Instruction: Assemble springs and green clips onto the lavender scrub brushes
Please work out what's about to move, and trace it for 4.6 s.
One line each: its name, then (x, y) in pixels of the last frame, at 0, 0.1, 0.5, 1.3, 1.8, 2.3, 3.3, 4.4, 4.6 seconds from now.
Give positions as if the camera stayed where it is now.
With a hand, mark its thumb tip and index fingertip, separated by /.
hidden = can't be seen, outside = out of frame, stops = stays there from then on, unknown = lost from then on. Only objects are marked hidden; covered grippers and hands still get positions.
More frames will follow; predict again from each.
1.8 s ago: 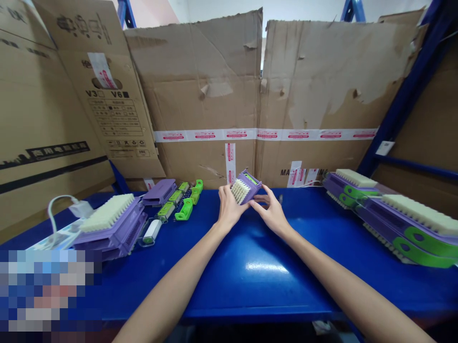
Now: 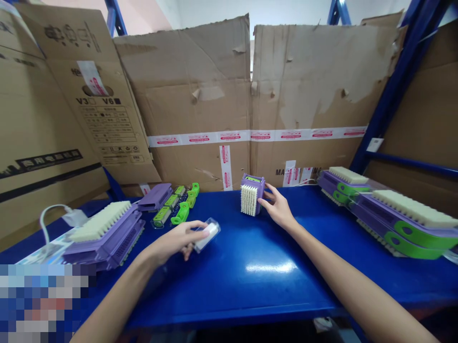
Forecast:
lavender scrub brush with green end: (251, 194) (252, 195) (251, 194) (257, 205) (259, 207) (256, 207) (251, 207) (252, 204) (257, 198)
white block with clear cover: (206, 235) (212, 218) (206, 200) (230, 195) (235, 197) (233, 196) (230, 201) (233, 195) (229, 198)
left hand: (207, 230)/(207, 230) (210, 212)/(216, 220) (212, 193)/(208, 200) (239, 196)/(232, 188) (242, 196)/(236, 190) (240, 197)/(235, 191) (235, 189)/(239, 195) (233, 185)/(243, 191) (217, 179)/(230, 195)
right hand: (258, 199)/(263, 182) (259, 199)/(263, 182) (259, 199)/(263, 181) (259, 201)/(260, 185) (261, 197)/(262, 185) (258, 198)/(260, 187) (255, 202)/(255, 193) (259, 199)/(257, 192) (265, 194)/(264, 188)

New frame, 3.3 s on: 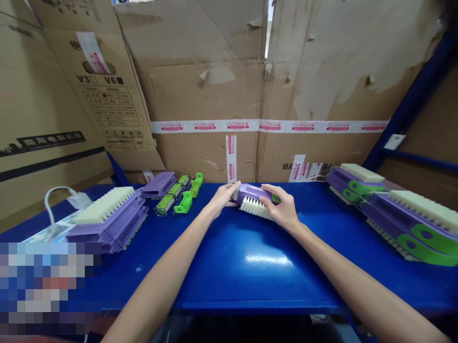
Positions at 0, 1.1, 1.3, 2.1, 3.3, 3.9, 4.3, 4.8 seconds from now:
lavender scrub brush with green end: (256, 200) (258, 196) (264, 191) (258, 200) (263, 201) (256, 200) stops
left hand: (241, 180)/(245, 187) (239, 176)/(249, 183) (223, 169)/(235, 186) (231, 202)/(228, 190) (246, 200)/(246, 181) (237, 197)/(240, 183) (235, 186)/(227, 182) (195, 171)/(188, 168)
right hand: (262, 195)/(261, 186) (266, 192)/(264, 185) (273, 187)/(272, 181) (266, 192)/(266, 184) (267, 193)/(267, 188) (269, 187)/(263, 186) (272, 186)/(263, 188) (267, 189)/(261, 187)

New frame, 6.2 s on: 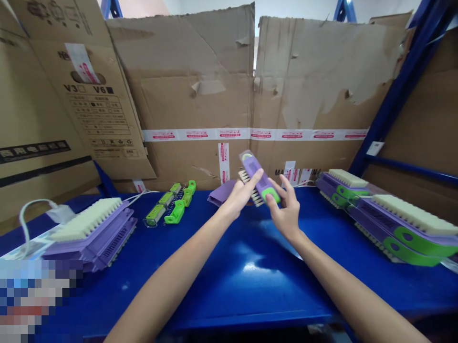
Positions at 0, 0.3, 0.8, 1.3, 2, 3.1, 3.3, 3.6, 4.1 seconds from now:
lavender scrub brush with green end: (258, 179) (250, 191) (246, 191) (157, 177) (157, 186) (150, 195) stops
lavender scrub brush: (223, 193) (223, 193) (223, 193) (223, 193) (223, 193) (233, 191) (250, 199) (240, 204) (237, 204)
white block with clear cover: (246, 157) (250, 166) (250, 167) hidden hidden hidden hidden hidden hidden
right hand: (269, 194)/(281, 176) (266, 187)/(256, 184) (261, 191)/(259, 182) (256, 197)/(256, 188) (256, 198)/(255, 190) (257, 200)/(256, 191) (260, 197)/(261, 186) (283, 186)/(273, 184) (274, 190)/(269, 187)

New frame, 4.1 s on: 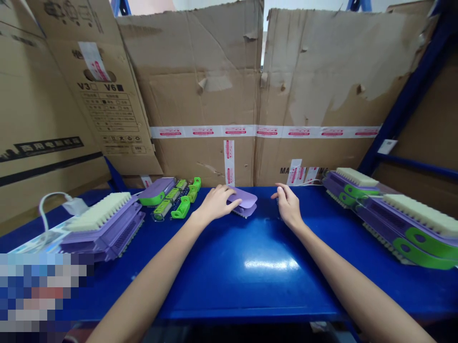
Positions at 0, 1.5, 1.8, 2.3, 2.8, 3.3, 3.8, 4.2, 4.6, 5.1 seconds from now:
lavender scrub brush: (242, 201) (251, 199) (251, 199) (251, 199) (257, 200) (242, 195) (244, 197) (241, 198) stops
green U-shaped clip: (181, 208) (183, 210) (186, 209) (252, 185) (275, 183) (267, 197) (262, 198) stops
left hand: (241, 201)/(237, 194) (187, 201)/(181, 196) (192, 212)/(193, 210) (245, 199)/(250, 202) (263, 203)/(265, 186) (249, 204)/(239, 186) (257, 211)/(249, 188) (251, 209)/(249, 189) (250, 209)/(249, 188) (255, 215)/(252, 192)
right hand: (279, 187)/(274, 185) (270, 193)/(269, 185) (270, 193)/(269, 185) (264, 195)/(271, 176) (275, 186)/(281, 176) (267, 194)/(273, 187) (261, 197)/(266, 185) (257, 200)/(264, 183) (256, 201)/(263, 185) (254, 203)/(258, 185)

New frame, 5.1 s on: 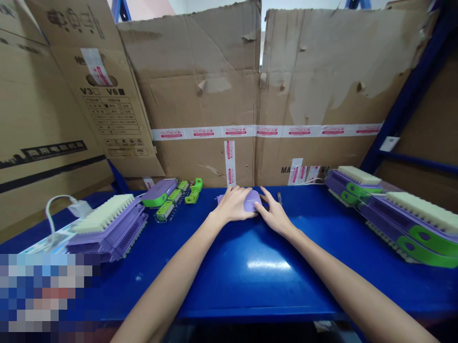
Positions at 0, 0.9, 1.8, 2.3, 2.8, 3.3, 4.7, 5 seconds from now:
lavender scrub brush: (242, 200) (247, 199) (254, 198) (254, 196) (254, 196) (254, 197) (249, 189) (248, 185)
white block with clear cover: (163, 216) (163, 216) (163, 216) (166, 204) (169, 190) (192, 202) (194, 209) (194, 209)
small green slotted plate: (165, 209) (165, 209) (165, 209) (167, 204) (168, 199) (189, 207) hidden (249, 203)
left hand: (256, 214)/(253, 191) (218, 196)/(226, 186) (202, 187)/(198, 188) (171, 206)/(168, 201) (172, 186)/(164, 179) (199, 197)/(195, 196) (233, 197)/(232, 194) (254, 198)/(255, 194)
right hand: (255, 203)/(259, 185) (270, 193)/(271, 183) (261, 203)/(258, 188) (262, 202)/(258, 189) (262, 201)/(259, 189) (263, 201)/(259, 188) (253, 200)/(252, 180) (263, 199)/(259, 192)

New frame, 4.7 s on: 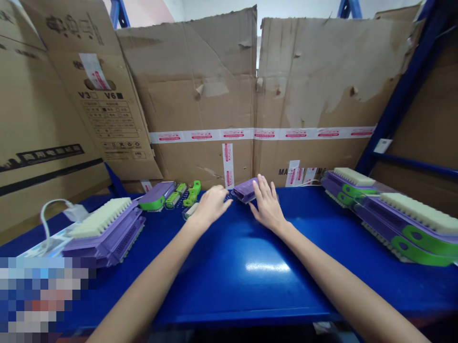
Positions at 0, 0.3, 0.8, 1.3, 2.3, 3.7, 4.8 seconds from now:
metal coil springs: hidden (259, 199) (275, 184) (275, 197) (269, 201) (272, 203) (266, 206)
left hand: (232, 199)/(231, 196) (253, 200)/(254, 195) (249, 209)/(250, 196) (243, 203)/(242, 198) (256, 203)/(251, 203) (250, 205)/(246, 196) (250, 208)/(249, 193)
right hand: (252, 202)/(250, 182) (262, 201)/(257, 194) (267, 191)/(260, 195) (260, 195)/(258, 197) (264, 197)/(263, 198) (253, 203)/(253, 194) (250, 210)/(249, 203)

